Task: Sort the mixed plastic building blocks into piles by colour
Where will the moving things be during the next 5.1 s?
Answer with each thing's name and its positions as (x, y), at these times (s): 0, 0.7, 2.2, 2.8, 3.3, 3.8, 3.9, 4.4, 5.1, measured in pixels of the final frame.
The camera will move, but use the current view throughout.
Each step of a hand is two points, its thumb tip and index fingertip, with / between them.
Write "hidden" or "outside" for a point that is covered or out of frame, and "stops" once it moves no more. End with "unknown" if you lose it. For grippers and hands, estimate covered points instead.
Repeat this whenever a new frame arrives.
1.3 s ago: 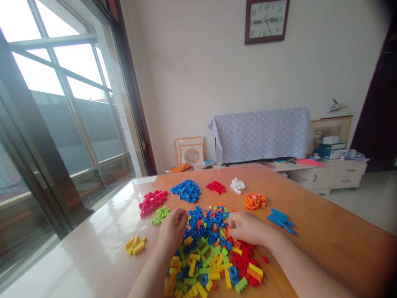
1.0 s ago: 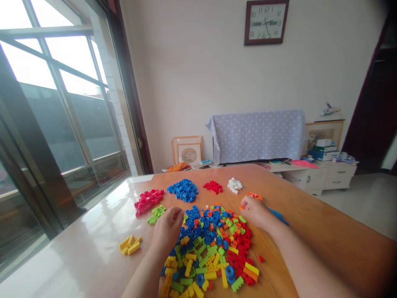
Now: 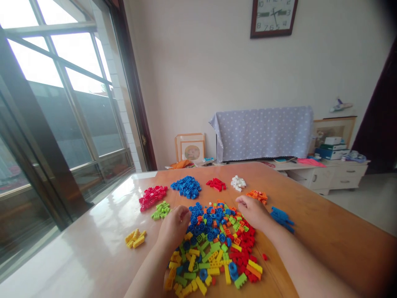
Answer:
left hand: (190, 213)/(190, 217) (207, 229)/(215, 221) (199, 219)/(202, 217) (190, 217)/(192, 214) (189, 235)/(194, 232) (192, 215)/(198, 210) (194, 216)/(200, 212) (192, 210)/(197, 208) (190, 202)/(191, 198)
right hand: (241, 206)/(236, 203) (228, 223)/(224, 224) (230, 217)/(230, 221) (234, 214)/(234, 219) (231, 217)/(232, 223) (231, 219)/(231, 224) (231, 218)/(231, 223) (230, 219)/(231, 223) (231, 215)/(232, 221)

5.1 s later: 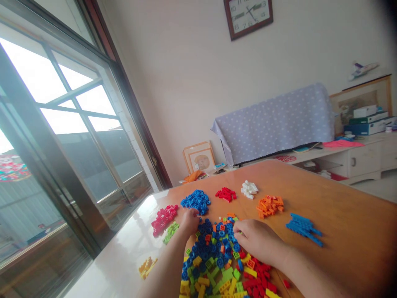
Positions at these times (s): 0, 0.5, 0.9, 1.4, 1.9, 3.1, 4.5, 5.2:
small orange block: hidden hidden hidden hidden hidden hidden (216, 224) (226, 228)
left hand: (198, 220)/(199, 215) (202, 216)/(205, 215) (229, 213)/(231, 214) (232, 217)/(230, 215) (233, 224)/(228, 220) (175, 255)/(177, 254) (215, 230)/(217, 224) (225, 238)/(224, 222)
right hand: (238, 233)/(241, 239) (247, 208)/(245, 207) (248, 206)/(244, 207) (247, 206)/(244, 211) (236, 222)/(233, 215) (229, 239)/(229, 241) unknown

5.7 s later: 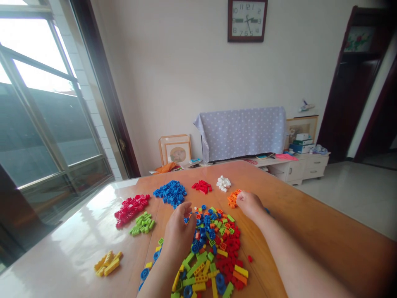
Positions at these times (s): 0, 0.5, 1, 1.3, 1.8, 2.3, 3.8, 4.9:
small blue block: (186, 220) (180, 218) (172, 204) hidden hidden hidden hidden hidden
left hand: (194, 214)/(192, 206) (189, 211)/(187, 204) (176, 206)/(173, 203) (176, 211)/(176, 209) (178, 217)/(181, 214) (189, 234)/(196, 230) (200, 220)/(196, 222) (200, 218)/(198, 220)
right hand: (240, 201)/(239, 202) (240, 201)/(238, 201) (222, 215)/(222, 217) (212, 236)/(209, 226) (210, 233)/(207, 230) (216, 229)/(212, 231) (209, 220)/(206, 222) (207, 219)/(205, 221)

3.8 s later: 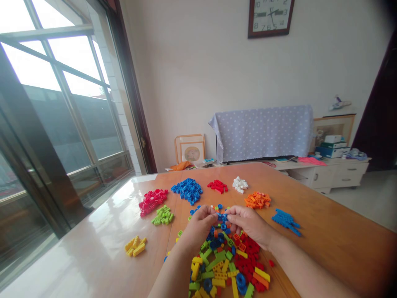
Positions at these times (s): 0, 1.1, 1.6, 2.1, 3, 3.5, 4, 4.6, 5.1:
small blue block: (225, 218) (223, 217) (215, 216) (216, 207) (221, 203) (205, 193) hidden hidden hidden
right hand: (229, 217)/(225, 219) (227, 216)/(224, 218) (215, 218)/(214, 218) (218, 207)/(219, 210) (222, 203)/(222, 203) (203, 194)/(208, 195) unknown

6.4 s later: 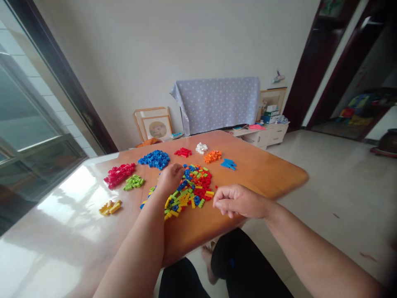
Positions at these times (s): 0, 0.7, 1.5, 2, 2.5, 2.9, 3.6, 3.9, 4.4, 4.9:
small blue block: hidden hidden hidden hidden hidden hidden (182, 167) (179, 167) (178, 165) (156, 155)
left hand: (184, 170)/(183, 172) (175, 169)/(176, 170) (162, 170)/(163, 172) (159, 177)/(162, 176) (162, 178)/(166, 175) (166, 177)/(169, 173) (174, 173)/(177, 171) (178, 172)/(180, 168) (179, 164)/(178, 167) (160, 154)/(156, 157)
right hand: (218, 205)/(219, 208) (231, 267)/(226, 271) (185, 175)/(184, 178) (193, 167)/(191, 168) (191, 169)/(187, 168) (192, 174)/(188, 172) (184, 168)/(182, 167) (180, 169)/(178, 168) (180, 169)/(176, 168) (184, 165)/(184, 170)

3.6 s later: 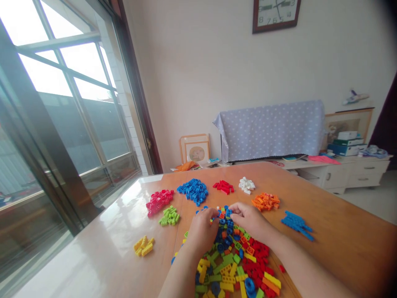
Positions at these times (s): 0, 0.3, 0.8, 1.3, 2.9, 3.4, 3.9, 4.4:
small blue block: (228, 213) (225, 214) (224, 213) (200, 194) hidden hidden hidden hidden
left hand: (217, 221)/(221, 218) (224, 222)/(226, 215) (228, 215)/(225, 215) (206, 195)/(199, 194) (199, 199)/(198, 197) (218, 221)/(220, 219) (208, 218)/(211, 215) (218, 226)/(220, 221)
right hand: (231, 216)/(228, 212) (227, 218)/(223, 214) (227, 219)/(222, 216) (233, 216)/(233, 223) (244, 201)/(243, 209) (244, 200)/(248, 211) (242, 204)/(245, 215) (243, 211)/(243, 218)

